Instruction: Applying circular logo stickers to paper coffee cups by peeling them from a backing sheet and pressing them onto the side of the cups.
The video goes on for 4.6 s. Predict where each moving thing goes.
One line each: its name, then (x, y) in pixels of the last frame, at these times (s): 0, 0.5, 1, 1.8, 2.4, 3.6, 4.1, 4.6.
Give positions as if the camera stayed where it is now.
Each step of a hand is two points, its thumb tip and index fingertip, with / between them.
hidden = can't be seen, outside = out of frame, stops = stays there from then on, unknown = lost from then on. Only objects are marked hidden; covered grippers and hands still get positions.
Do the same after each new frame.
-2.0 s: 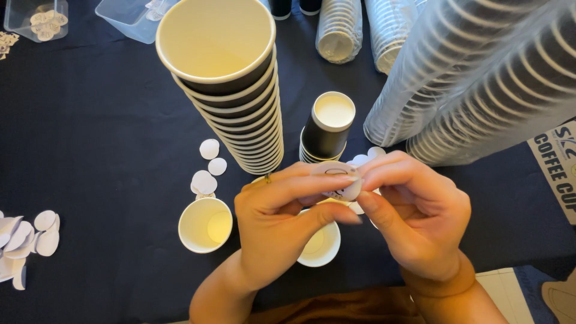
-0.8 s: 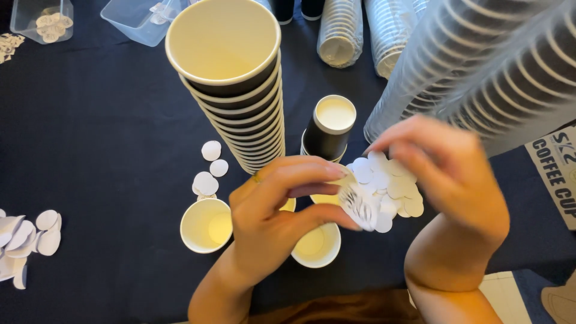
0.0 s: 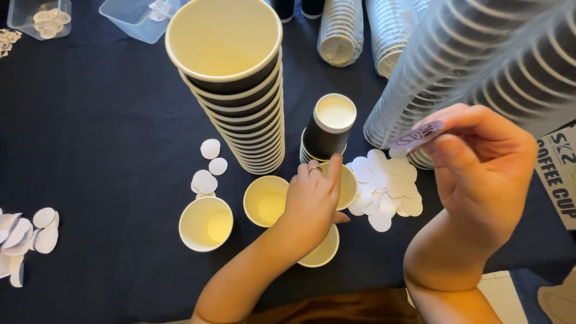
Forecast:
round white logo sticker: (417, 137) (427, 143) (469, 162) (413, 173) (378, 186) hidden hidden hidden
black paper coffee cup: (339, 185) (383, 163) (361, 181) hidden hidden hidden (326, 186) (310, 191)
left hand: (346, 225)/(336, 159) (339, 212)/(305, 109) (365, 209)/(375, 147) (366, 203)/(343, 131) (354, 197)/(309, 120) (364, 242)/(327, 124) (190, 176)/(181, 164) (216, 180)/(213, 159)
right hand: (441, 137)/(434, 126) (436, 143)/(443, 141) (464, 165)/(467, 161) (422, 162)/(433, 168) (409, 191)/(410, 199) (384, 246)/(446, 94) (348, 211)/(325, 150) (338, 211)/(320, 166)

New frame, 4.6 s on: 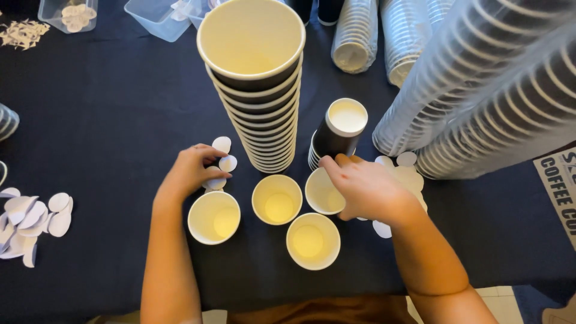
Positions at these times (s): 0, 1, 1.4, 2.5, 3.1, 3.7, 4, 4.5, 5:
round white logo sticker: (228, 164) (209, 161) (145, 154) (359, 178) (349, 183) (369, 188) (357, 178) (362, 171) (361, 172)
left hand: (227, 178)/(226, 157) (216, 157)/(220, 152) (152, 157)/(153, 149) (351, 197)/(343, 175) (328, 194)/(318, 203) (351, 200)/(365, 199) (354, 195)/(352, 188) (356, 192)/(352, 171) (358, 195)/(349, 173)
right hand: (346, 215)/(330, 170) (349, 219)/(333, 160) (353, 239)/(337, 166) (364, 197)/(363, 192) (354, 188)/(366, 182) (371, 199)/(375, 194) (365, 196)/(368, 191) (367, 194)/(367, 184) (367, 196)/(369, 192)

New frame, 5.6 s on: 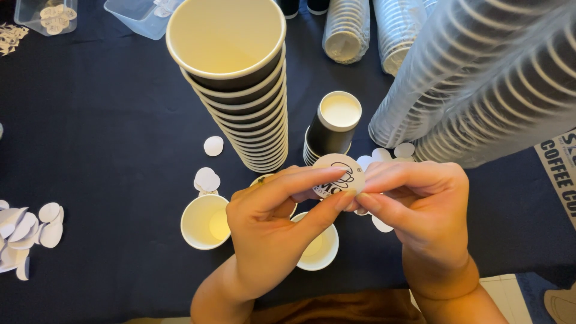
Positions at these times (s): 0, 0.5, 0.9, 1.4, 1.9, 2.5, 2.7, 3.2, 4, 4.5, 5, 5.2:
round white logo sticker: (338, 176) (341, 182) (343, 183) (342, 183) (343, 183) (344, 186) stops
left hand: (349, 196)/(339, 173) (350, 202)/(339, 176) (351, 205)/(341, 178) (351, 206)/(340, 178) (351, 208)/(341, 179) (353, 212)/(341, 184) stops
right hand: (360, 198)/(363, 195) (362, 205)/(365, 201) (362, 207)/(366, 202) (365, 207)/(367, 201) (366, 208)/(368, 202) stops

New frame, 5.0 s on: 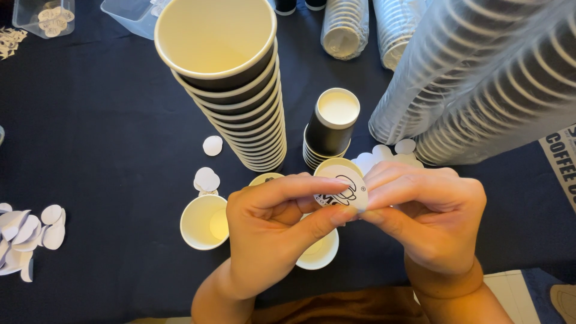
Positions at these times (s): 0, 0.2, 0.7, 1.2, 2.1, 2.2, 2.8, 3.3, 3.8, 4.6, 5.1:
black paper coffee cup: (314, 243) (314, 243) (314, 243) (314, 243) (314, 243) (314, 243) (314, 243) (314, 243) (314, 243) (307, 241) (349, 198)
round white logo sticker: (341, 188) (341, 187) (343, 184) (341, 181) (359, 173) (358, 175) (330, 153) (351, 190) (363, 193) (255, 212) (438, 75)
left hand: (349, 217)/(339, 187) (349, 216)/(338, 187) (351, 209)/(341, 182) (349, 208)/(342, 178) (365, 199)/(361, 169) (369, 209)/(361, 171) (315, 161)/(315, 155) (349, 193)/(326, 166) (349, 203)/(323, 185) (178, 263)/(181, 234) (383, 266)/(335, 145)
right hand: (364, 210)/(367, 206) (363, 212)/(366, 205) (365, 203)/(365, 197) (365, 205)/(363, 197) (367, 184)/(372, 182) (365, 184)/(368, 184) (416, 142)/(413, 144) (387, 184)/(366, 184) (382, 175)/(387, 173) (325, 273)/(266, 211) (384, 238)/(439, 119)

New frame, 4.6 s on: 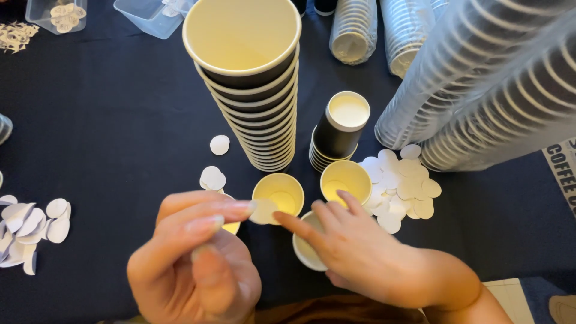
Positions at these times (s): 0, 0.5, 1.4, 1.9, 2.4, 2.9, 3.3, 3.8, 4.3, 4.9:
black paper coffee cup: (314, 241) (367, 196) (419, 243) (350, 146) (356, 151) (355, 153) (353, 151) (351, 150) (352, 150) (356, 151)
round white logo sticker: (263, 212) (455, 80) (527, 72) (442, 142) (392, 183) (444, 159) (444, 166) (428, 173) (422, 179) (372, 183)
left hand: (203, 253)/(204, 226) (397, 265)/(354, 144) (389, 310)/(420, 213) (365, 183)/(340, 127) (362, 177)/(338, 116) (360, 183)/(336, 117) (358, 182)/(335, 118) (357, 180)/(332, 115) (358, 178)/(334, 116) (347, 176)/(331, 114)
right hand: (330, 274)/(274, 210) (397, 238)/(454, 123) (481, 296)/(511, 98) (492, 177)/(493, 157) (395, 189)/(421, 176) (454, 160)/(474, 140) (437, 184)/(474, 155) (429, 180)/(443, 168) (428, 183)/(440, 168) (384, 178)/(439, 149)

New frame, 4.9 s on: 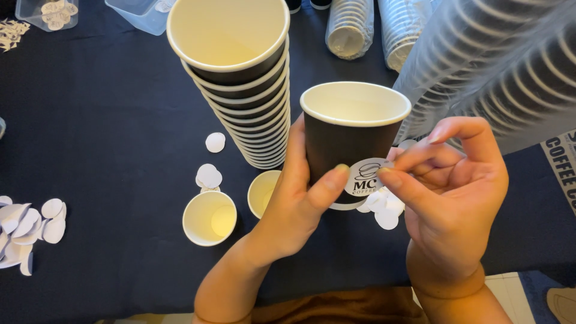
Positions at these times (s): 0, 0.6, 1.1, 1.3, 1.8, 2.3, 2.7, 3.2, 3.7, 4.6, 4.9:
black paper coffee cup: (351, 144) (369, 150) (380, 159) (342, 162) (339, 172) stops
round white logo sticker: (209, 176) (209, 176) (209, 176) (209, 176) (209, 176) (208, 180) (144, 172) (336, 227) (345, 174) (333, 174) (333, 175)
left hand: (342, 169)/(326, 108) (367, 185)/(334, 107) (358, 202)/(335, 117) (300, 183)/(284, 128) (190, 166)/(188, 156) (212, 183)/(214, 169) (139, 164)/(160, 144) (342, 215)/(330, 180) (333, 182)/(342, 169) (346, 192)/(345, 177) (345, 191)/(344, 177)
right hand: (380, 172)/(436, 142) (379, 179)/(437, 136) (353, 197)/(380, 113) (323, 189)/(325, 139) (331, 211)/(337, 159) (348, 199)/(352, 167) (344, 201)/(343, 180) (351, 218)/(353, 193) (363, 185)/(363, 183) (359, 196)/(361, 191) (361, 196)/(361, 193)

